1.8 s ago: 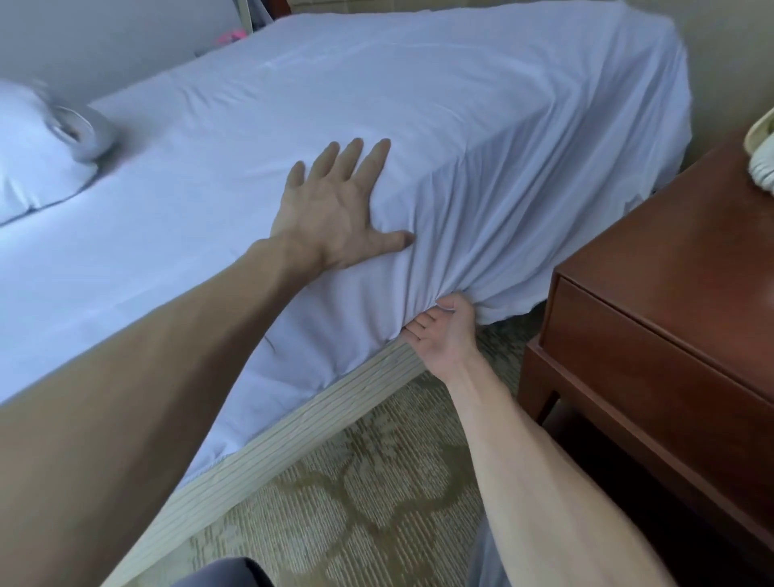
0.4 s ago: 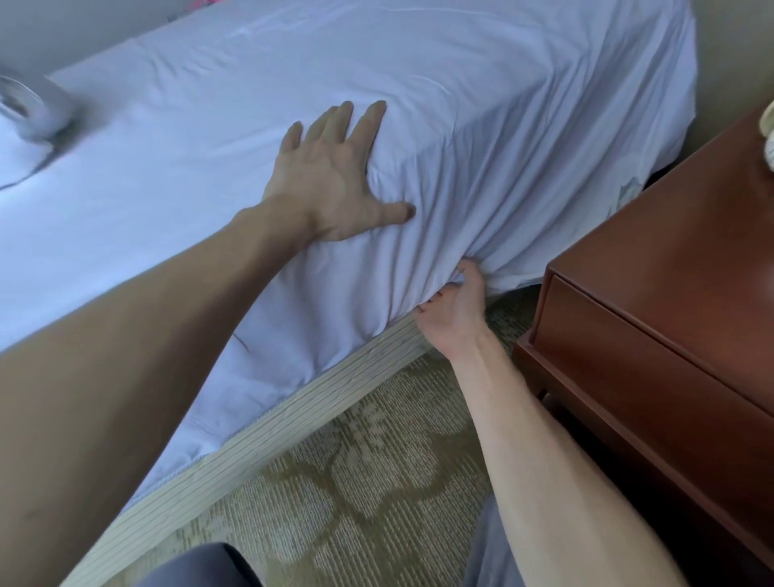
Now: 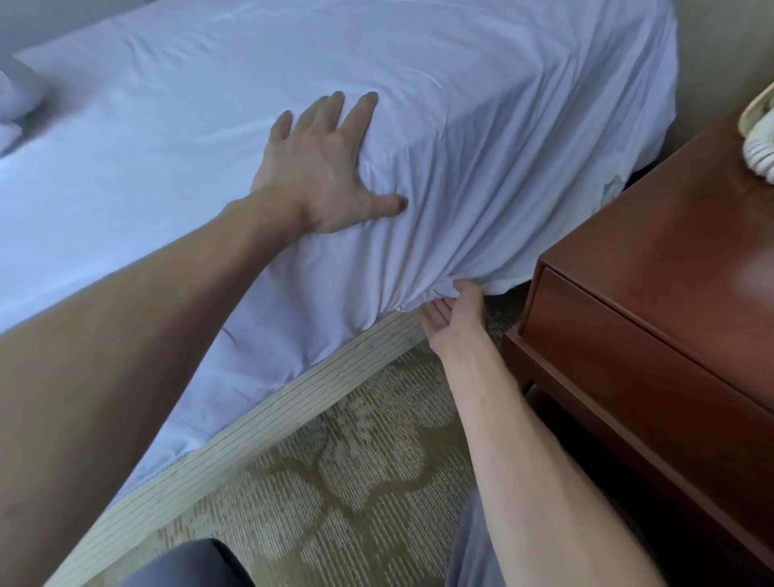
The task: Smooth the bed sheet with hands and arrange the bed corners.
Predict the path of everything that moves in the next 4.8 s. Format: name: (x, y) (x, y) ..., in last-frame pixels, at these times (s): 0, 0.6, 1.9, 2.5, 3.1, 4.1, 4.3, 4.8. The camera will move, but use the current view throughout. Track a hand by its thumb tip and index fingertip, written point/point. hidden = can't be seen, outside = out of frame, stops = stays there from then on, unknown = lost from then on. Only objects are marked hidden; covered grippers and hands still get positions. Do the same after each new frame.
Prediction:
white bed sheet: (375, 151) (377, 162) (382, 159) (389, 143) (330, 51) (465, 122) (460, 129) (467, 112)
left hand: (405, 199)/(367, 91) (404, 199)/(364, 92) (406, 198)/(366, 92) (408, 164)/(366, 96) (398, 106)/(370, 99) (531, 22)/outside (530, 25)/outside (528, 30)/(508, 1)
right hand: (446, 281)/(431, 281) (461, 260)/(432, 271) (430, 271)/(419, 279) (441, 268)/(429, 276) (449, 219)/(443, 223) (536, 225)/(526, 246) (601, 218)/(598, 235) (527, 184)/(536, 203)

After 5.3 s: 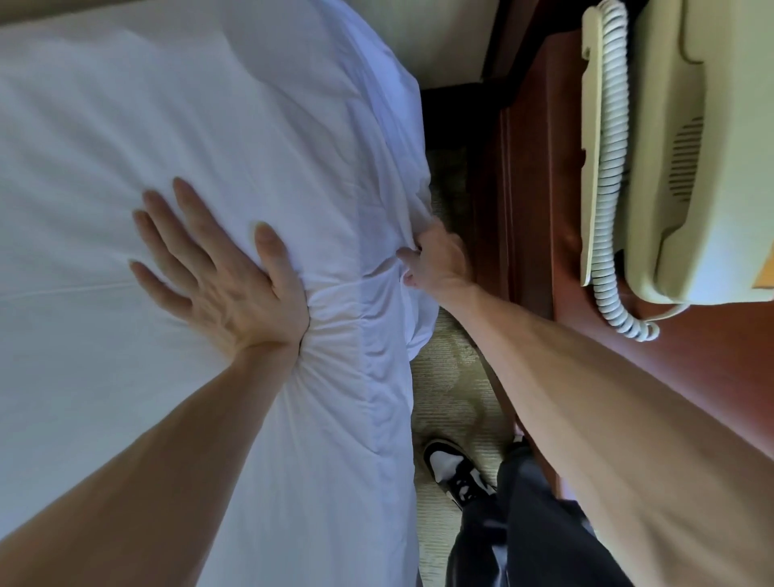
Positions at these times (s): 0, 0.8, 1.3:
white bed sheet: (254, 254) (266, 252) (278, 250)
right hand: (402, 252)/(414, 258) (401, 311)/(395, 327) (404, 304)/(393, 328)

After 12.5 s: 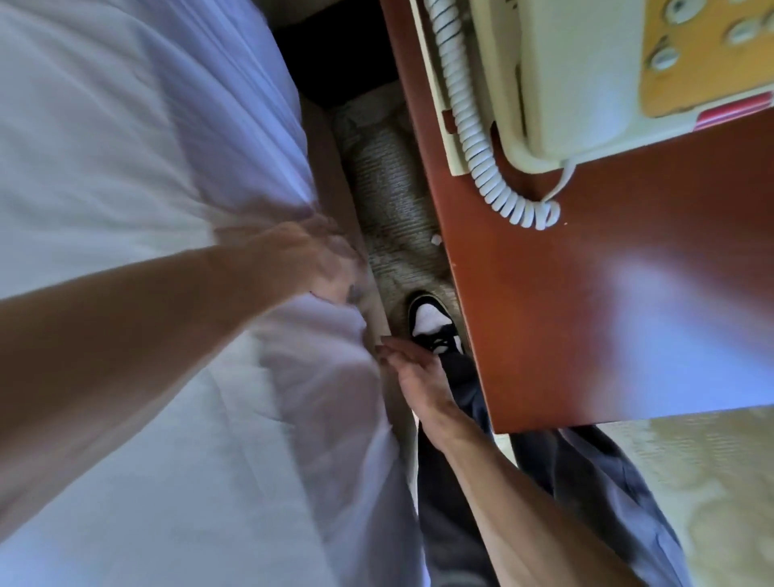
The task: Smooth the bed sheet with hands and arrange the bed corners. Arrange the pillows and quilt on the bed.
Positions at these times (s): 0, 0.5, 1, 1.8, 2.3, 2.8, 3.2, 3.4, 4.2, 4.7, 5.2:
white bed sheet: (181, 218) (143, 272) (88, 347) outside stops

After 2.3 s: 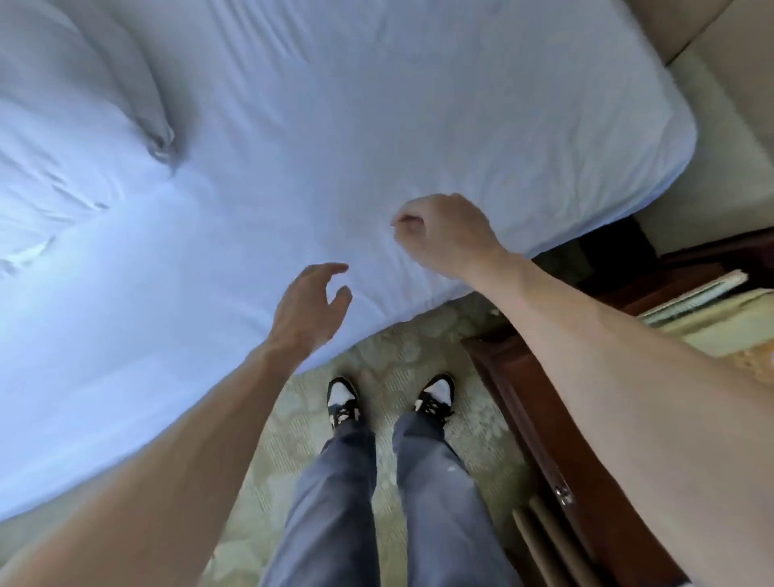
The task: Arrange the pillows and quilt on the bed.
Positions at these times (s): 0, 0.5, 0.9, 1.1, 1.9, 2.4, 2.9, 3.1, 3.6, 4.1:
left hand: (345, 287)/(347, 268) outside unknown
right hand: (405, 224)/(402, 239) outside unknown

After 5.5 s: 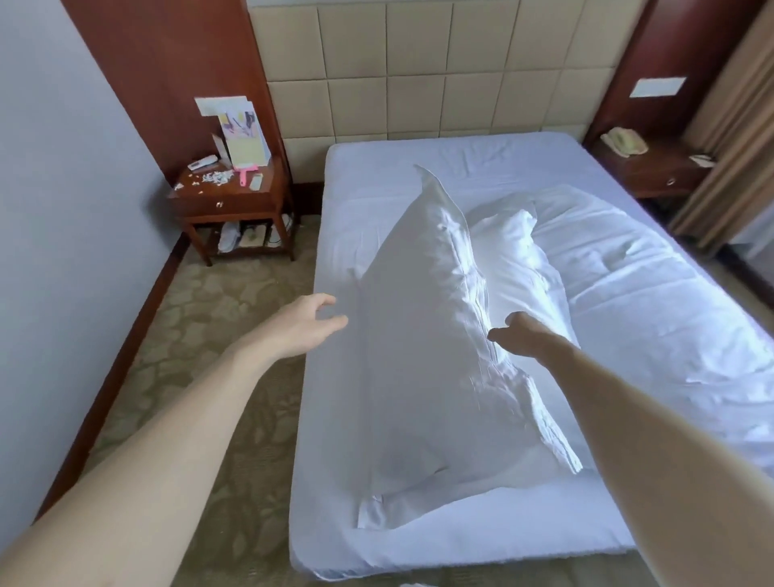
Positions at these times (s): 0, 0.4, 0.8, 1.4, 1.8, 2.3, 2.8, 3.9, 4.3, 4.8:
white flanged pillow: (435, 357) (435, 357) (435, 357) (435, 357) (420, 345) (416, 349) (419, 345) (428, 299) (387, 204) (340, 177)
left hand: (347, 314)/(335, 295) (284, 296)/(292, 285) (282, 263)/(296, 256) (382, 204)/(395, 201) (434, 230)/(452, 228) (439, 247)/(456, 248) (440, 234)/(441, 231) (402, 161)/(400, 162) (322, 97)/(320, 100) (274, 104)/(274, 108)
right hand: (494, 336)/(508, 336) (441, 364)/(465, 363) (408, 341)/(431, 343) (472, 313)/(487, 321) (467, 331)/(478, 349) (446, 336)/(467, 347) (455, 331)/(474, 346) (493, 239)/(494, 237) (430, 112)/(428, 116) (370, 84)/(366, 85)

